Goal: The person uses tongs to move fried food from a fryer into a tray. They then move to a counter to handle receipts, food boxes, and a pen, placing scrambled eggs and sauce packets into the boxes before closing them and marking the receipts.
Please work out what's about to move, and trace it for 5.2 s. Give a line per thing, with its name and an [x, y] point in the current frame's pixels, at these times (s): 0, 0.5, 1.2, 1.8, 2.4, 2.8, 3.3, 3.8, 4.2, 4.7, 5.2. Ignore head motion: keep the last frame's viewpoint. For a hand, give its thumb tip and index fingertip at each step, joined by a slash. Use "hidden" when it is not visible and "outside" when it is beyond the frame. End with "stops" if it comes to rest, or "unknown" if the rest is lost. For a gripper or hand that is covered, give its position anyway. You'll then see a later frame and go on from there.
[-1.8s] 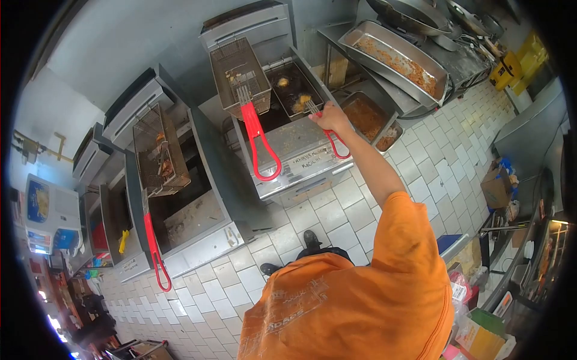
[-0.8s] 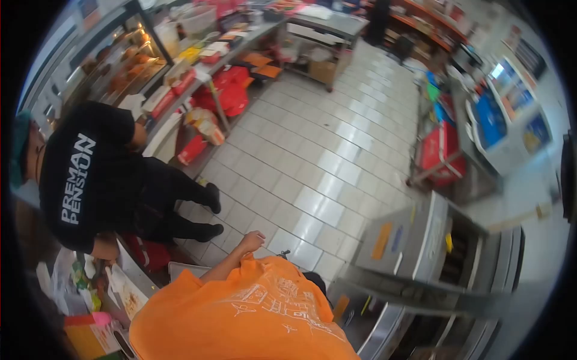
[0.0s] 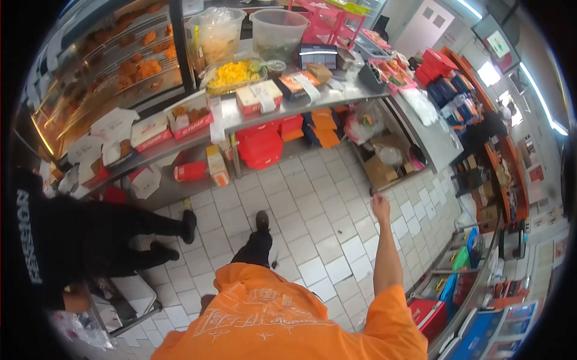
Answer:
small brown paper box: [319, 72] [319, 72] [335, 70] [349, 70] [348, 76] stops
short white receipt: [335, 85] [335, 85] [354, 87] [356, 92] [361, 83] stops
small cream takeaway box with attached receipt: [259, 97] [259, 97] [259, 97] [259, 97] [259, 97] [259, 92] [273, 92] stops
cream and red chicken box: [190, 117] [190, 117] [190, 117] [190, 117] [190, 117] [190, 117] [190, 117] [194, 119] [205, 110] stops
left hand: [216, 294]/[215, 294] [256, 176]/[253, 175] [342, 75]/[337, 60] [356, 74]/[349, 61] [348, 79]/[341, 72] [221, 132]/[220, 133] [196, 142]/[194, 141] [168, 121]/[164, 112] [180, 114]/[179, 105] [181, 108]/[180, 103] [187, 117]/[186, 107]
right hand: [372, 198]/[374, 201] [340, 96]/[341, 93] [367, 93]/[366, 88] [363, 79]/[360, 76] [367, 73]/[365, 71] [263, 96]/[256, 87] [254, 102]/[248, 95] [224, 113]/[216, 104] [221, 90]/[214, 86] [242, 96]/[239, 91] [223, 100]/[215, 92]

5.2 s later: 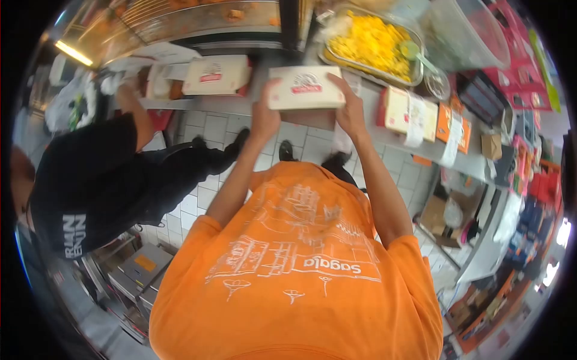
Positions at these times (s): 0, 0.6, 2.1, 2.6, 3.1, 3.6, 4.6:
cream and red chicken box: [305, 88] [307, 91] [332, 98] [342, 98] [348, 102] stops
long white receipt: [345, 121] [345, 121] [297, 101] [331, 97] [348, 105] stops
cream and red chicken box: [216, 76] [216, 76] [216, 76] [216, 76] [215, 79] [242, 80] [227, 87]
long white receipt: hidden hidden hidden hidden hidden [223, 88] [240, 119]
left hand: [271, 93]/[274, 77] [294, 112]/[285, 84] [319, 120]/[308, 81] [337, 111]/[336, 87] [199, 78]/[204, 65] [222, 58]/[227, 52] [216, 107]/[219, 106]
right hand: [338, 92]/[333, 73] [330, 108]/[326, 78] [334, 115]/[334, 104] [344, 116]/[343, 102] [248, 103]/[258, 90] [256, 91]/[263, 70] [244, 134]/[241, 131]

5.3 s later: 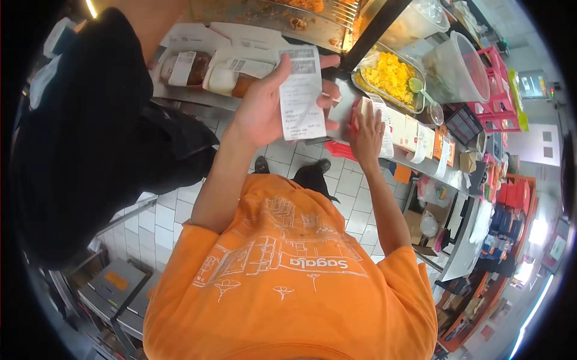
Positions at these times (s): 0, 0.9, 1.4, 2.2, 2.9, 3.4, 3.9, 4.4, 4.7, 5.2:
long white receipt: [301, 94] [322, 94] [341, 85] [315, 77] [259, 77] [295, 95] [314, 50] [311, 52] [321, 53] hidden
light green plastic scoop: [419, 88] [419, 88] [419, 88] [419, 88] [419, 88] [419, 88] [419, 88] [419, 88] [419, 88] [423, 77]
left hand: [283, 52]/[337, 64] [316, 11]/[341, 14] [350, 48]/[373, 43] [305, 24]/[337, 15] [285, 53]/[287, 36] [306, 60]/[315, 49] [318, 67]/[317, 51] [313, 72]/[313, 56] [328, 76]/[330, 56] [389, 84]/[386, 75]
right hand: [352, 127]/[358, 109] [323, 149]/[310, 148] [333, 151]/[322, 153] [325, 141]/[311, 142] [347, 113]/[346, 121] [424, 87]/[423, 90] [336, 118]/[344, 116] [340, 119]/[341, 113] [425, 108]/[426, 106] [427, 89]/[428, 89]

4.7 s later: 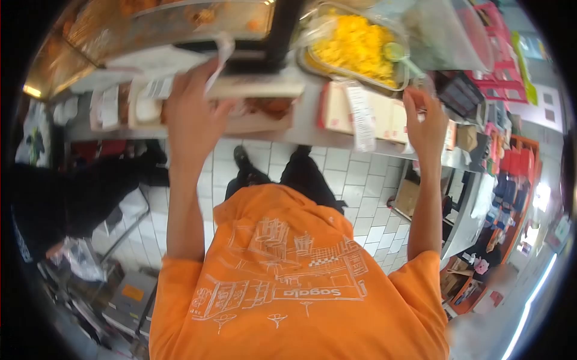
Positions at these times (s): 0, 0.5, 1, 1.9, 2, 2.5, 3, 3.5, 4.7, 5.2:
long white receipt: [219, 58] hidden hidden [230, 54] [224, 47] [193, 48] [202, 17] [150, 123] [229, 54] [295, 79]
light green plastic scoop: [399, 56] [403, 41] [376, 74] [325, 135] [291, 125] [387, 62] stops
left hand: [232, 91]/[227, 62] [348, 63]/[342, 52] [326, 61]/[325, 62] [226, 87]/[227, 53] [224, 76]/[222, 46] [214, 69]/[210, 42] outside [92, 101]/[122, 56] [254, 66]/[225, 44] [288, 51]/[278, 40]
right hand: [403, 95]/[405, 91] [410, 58]/[412, 58] [390, 89]/[389, 89] [364, 132]/[360, 141] [321, 141]/[314, 142] [406, 86]/[406, 77] outside [467, 50]/[453, 39] [530, 47]/[526, 46] [483, 53]/[483, 51]

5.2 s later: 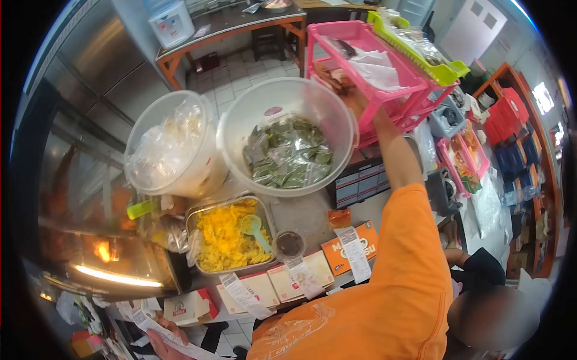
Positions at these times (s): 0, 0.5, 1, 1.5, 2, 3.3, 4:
long white receipt: [162, 335] [159, 358] [157, 336] [180, 325] hidden [193, 314] [183, 312]
red-brown sauce packet: [341, 83] [353, 222] [194, 324] hidden hidden hidden hidden
left hand: [150, 333]/[152, 318] [137, 354]/[140, 343] [163, 337]/[154, 331] [173, 319]/[170, 310] [181, 325]/[169, 315] [195, 321]/[183, 309] [192, 322]/[174, 307]
right hand: [363, 96]/[363, 91] [353, 234]/[353, 229] [203, 328]/[199, 319] [207, 311]/[196, 305] [212, 324]/[196, 307] [198, 317]/[198, 315] [192, 321]/[190, 319]

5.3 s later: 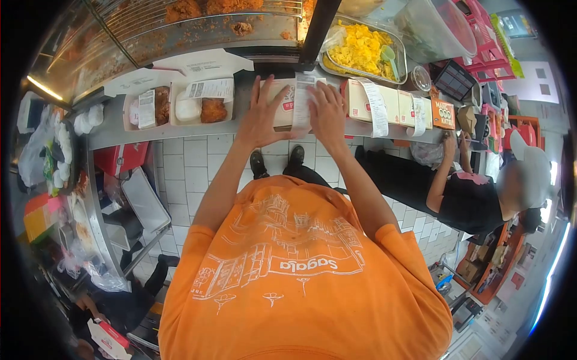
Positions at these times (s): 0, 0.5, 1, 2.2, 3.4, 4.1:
purple pen: hidden hidden [377, 103] [427, 130] [404, 118] [395, 115]
cream and red chicken box: [293, 104] [309, 106] [309, 107] [324, 103] [318, 106] [318, 106]
long white receipt: [303, 104] [316, 115] [322, 106] [324, 108] stops
left hand: [291, 125]/[291, 89] [306, 129]/[310, 101] [313, 132]/[316, 94] [326, 97]/[326, 80] [372, 118]/[378, 95] [367, 111]/[376, 94]
right hand: [312, 102]/[311, 90] [319, 87]/[315, 80] [349, 100]/[344, 89] [416, 124]/[415, 120] [394, 116]/[393, 112] [388, 111]/[387, 108]

